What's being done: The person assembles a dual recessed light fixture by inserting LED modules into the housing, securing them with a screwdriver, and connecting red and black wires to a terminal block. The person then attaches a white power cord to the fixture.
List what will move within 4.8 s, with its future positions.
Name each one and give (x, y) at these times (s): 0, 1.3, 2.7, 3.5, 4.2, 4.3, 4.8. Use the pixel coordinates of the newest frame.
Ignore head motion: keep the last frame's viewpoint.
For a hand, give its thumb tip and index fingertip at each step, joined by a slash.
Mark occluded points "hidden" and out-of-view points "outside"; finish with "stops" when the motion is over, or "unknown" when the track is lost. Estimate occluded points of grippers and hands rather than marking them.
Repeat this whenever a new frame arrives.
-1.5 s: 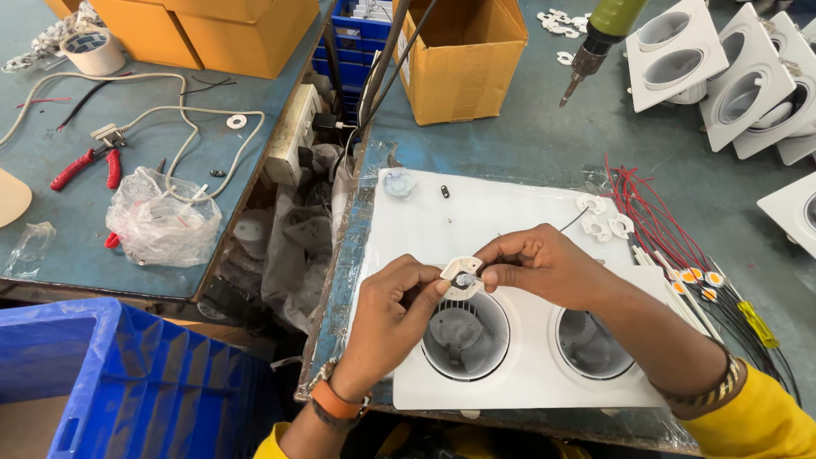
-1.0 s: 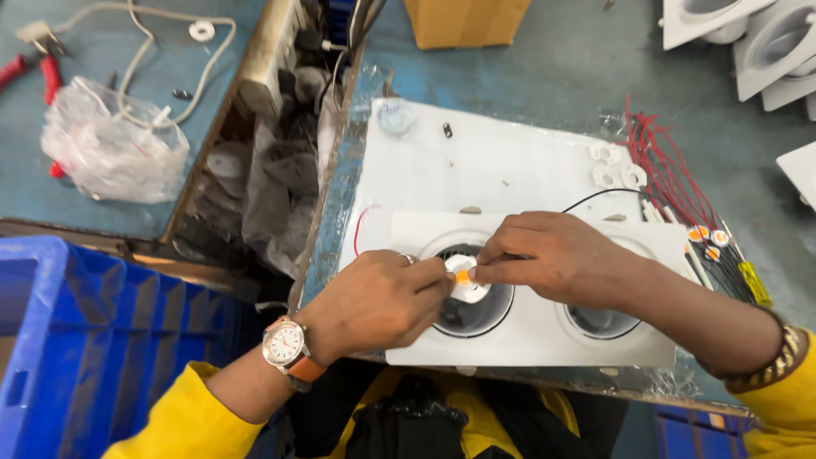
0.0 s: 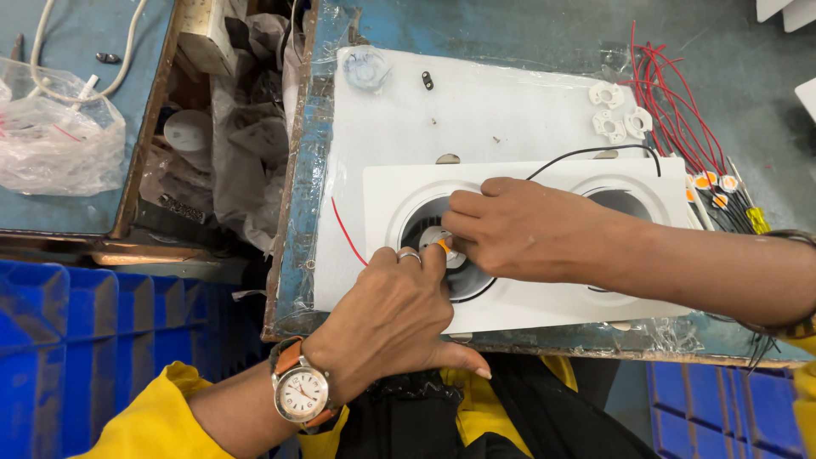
white dual recessed light housing: (528, 249) (528, 249) (528, 249) (529, 261) (472, 247) (472, 245) (417, 253)
LED module with white holder and wires: (441, 246) (440, 251) (442, 251) (439, 253) (415, 250) (416, 250) (366, 276)
left hand: (481, 384)/(391, 313) (480, 360)/(446, 266) (479, 349)/(435, 279) (487, 344)/(435, 273) (437, 340)/(413, 273) (435, 339)/(410, 272) (437, 322)/(407, 254)
right hand: (492, 244)/(495, 236) (483, 262)/(495, 249) (645, 253)/(645, 241) (648, 254)/(651, 248) (604, 256)/(592, 217) (601, 251)/(599, 206) (595, 260)/(576, 210)

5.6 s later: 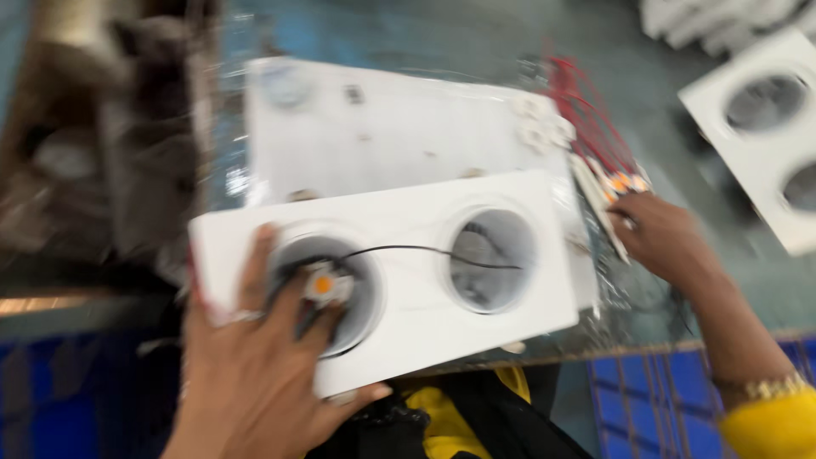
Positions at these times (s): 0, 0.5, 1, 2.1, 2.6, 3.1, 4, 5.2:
white dual recessed light housing: (402, 278) (389, 273) (352, 284) (371, 272) (396, 276) (379, 257) (379, 274) (386, 274)
LED module with white holder and wires: (325, 284) (335, 278) hidden (335, 276) (333, 284) (336, 268) (336, 274) (337, 276)
green electric screwdriver: hidden hidden hidden hidden outside (513, 135) (489, 192) (489, 176)
left hand: (382, 391)/(333, 300) (376, 391)/(309, 319) (353, 389)/(301, 351) (362, 390)/(306, 343) (379, 385)/(315, 321) (370, 373)/(301, 337) (368, 383)/(302, 342) (368, 383)/(299, 348)
right hand: (613, 220)/(613, 210) (491, 246)/(480, 233) (366, 275)/(356, 276) unknown

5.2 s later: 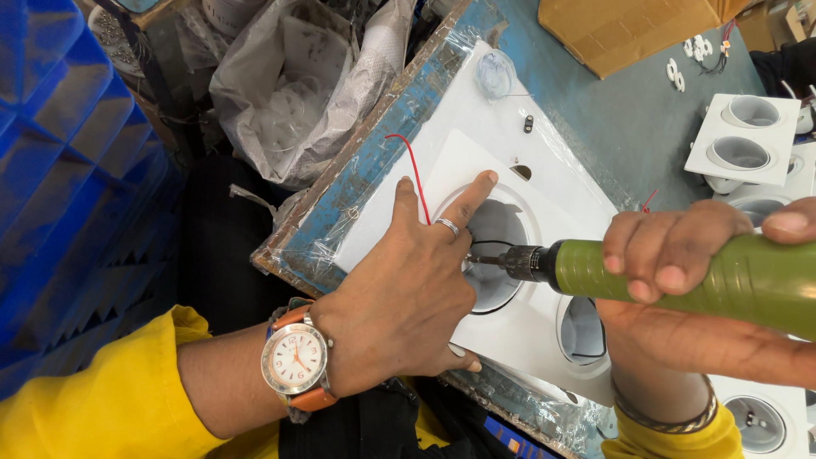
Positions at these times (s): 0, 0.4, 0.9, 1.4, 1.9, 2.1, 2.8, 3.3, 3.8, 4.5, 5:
white dual recessed light housing: (535, 293) (533, 295) (535, 294) (559, 293) (512, 281) (512, 280) (521, 299) (525, 286) (516, 282) stops
LED module with white holder and wires: (465, 261) (464, 261) (463, 261) (474, 252) (428, 254) (423, 250) (434, 249) stops
green electric screwdriver: (663, 278) (665, 288) (660, 283) outside hidden hidden hidden hidden hidden hidden hidden
left hand: (463, 373)/(406, 301) (463, 374)/(412, 298) (467, 371)/(408, 300) (483, 372)/(460, 271) (451, 319)/(461, 247) (450, 300)/(464, 237) (437, 221)/(460, 160) (431, 223)/(425, 127) (422, 223)/(425, 134) (419, 221)/(432, 138) (422, 219)/(436, 139)
right hand: outside/(747, 239) outside/(715, 255) outside/(725, 246) outside (644, 377)/(645, 373) (620, 380)/(621, 373) (666, 373)/(667, 367) (461, 278)/(463, 257) (440, 259)/(440, 244) (441, 253)/(437, 235) (439, 248)/(436, 234)

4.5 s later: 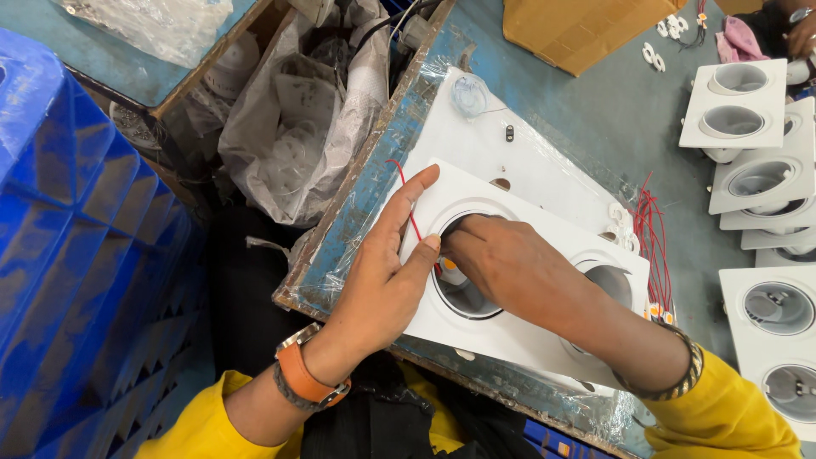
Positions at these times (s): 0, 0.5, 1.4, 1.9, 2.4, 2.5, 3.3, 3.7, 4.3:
white dual recessed light housing: (533, 283) (535, 284) (548, 286) (550, 285) (541, 286) (540, 287) (544, 283) stops
green electric screwdriver: hidden hidden outside (690, 240) (671, 231) (672, 230) (657, 213) (659, 218) (670, 238)
left hand: (435, 244)/(434, 170) (438, 242)/(438, 170) (453, 233)/(451, 169) (450, 239)/(448, 169) (444, 242)/(445, 169) (444, 242)/(445, 169) (446, 235)/(449, 176) stops
right hand: (460, 268)/(454, 252) (457, 263)/(453, 252) outside outside/(772, 200) outside/(701, 199) outside/(699, 197) outside/(639, 184) outside/(657, 188) outside/(694, 204)

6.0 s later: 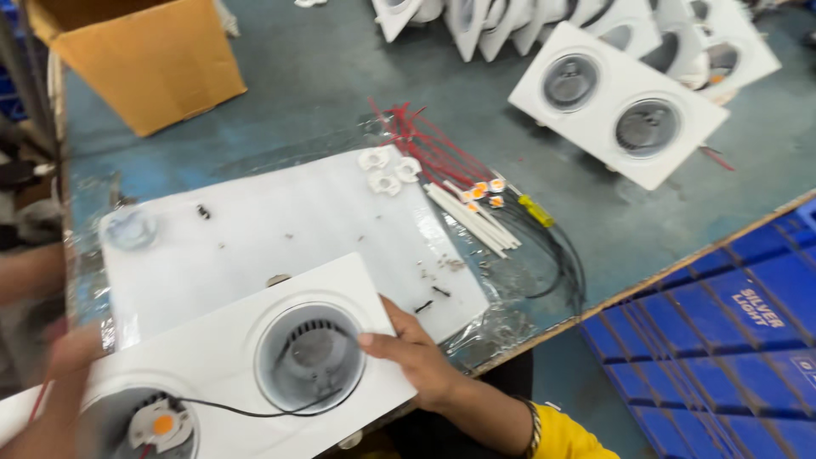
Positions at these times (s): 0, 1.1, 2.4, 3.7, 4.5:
LED module with white holder and wires: hidden hidden (345, 224) (237, 214) outside
left hand: (190, 293)/(159, 234) (349, 245)/(356, 223) (341, 224)/(330, 229) (220, 220)/(222, 229) outside/(6, 294)
right hand: (365, 339)/(346, 299) (510, 177)/(514, 176) (371, 184)/(374, 170) (244, 219)/(243, 201) (161, 234)/(144, 212)

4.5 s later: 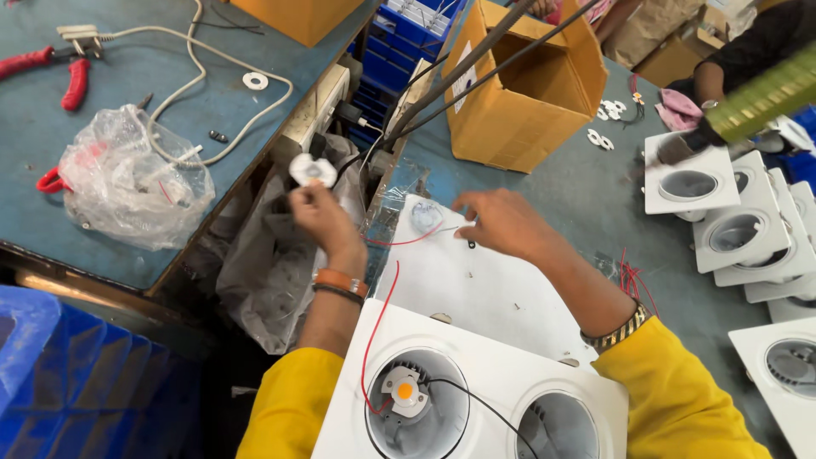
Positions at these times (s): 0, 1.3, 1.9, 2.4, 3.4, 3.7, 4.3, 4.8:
LED module with white holder and wires: (312, 171) (357, 178) (360, 180) (361, 182) (362, 178) (376, 180) (406, 195) (406, 195)
small paste applicator stick: hidden (434, 233) (430, 241) (428, 241) (419, 231) (421, 212) (417, 193) (416, 199)
left hand: (316, 178)/(326, 188) (354, 180)/(356, 191) (358, 183)/(362, 194) (358, 185)/(362, 196) (358, 184)/(365, 190) (373, 184)/(381, 193) (396, 199)/(405, 205) (397, 198)/(405, 202)
right hand: (460, 236)/(457, 211) (441, 236)/(441, 237) (436, 243)/(437, 244) (433, 241)/(434, 245) (426, 237)/(423, 238) (432, 217)/(427, 217) (430, 201)/(430, 193) (428, 209)/(423, 200)

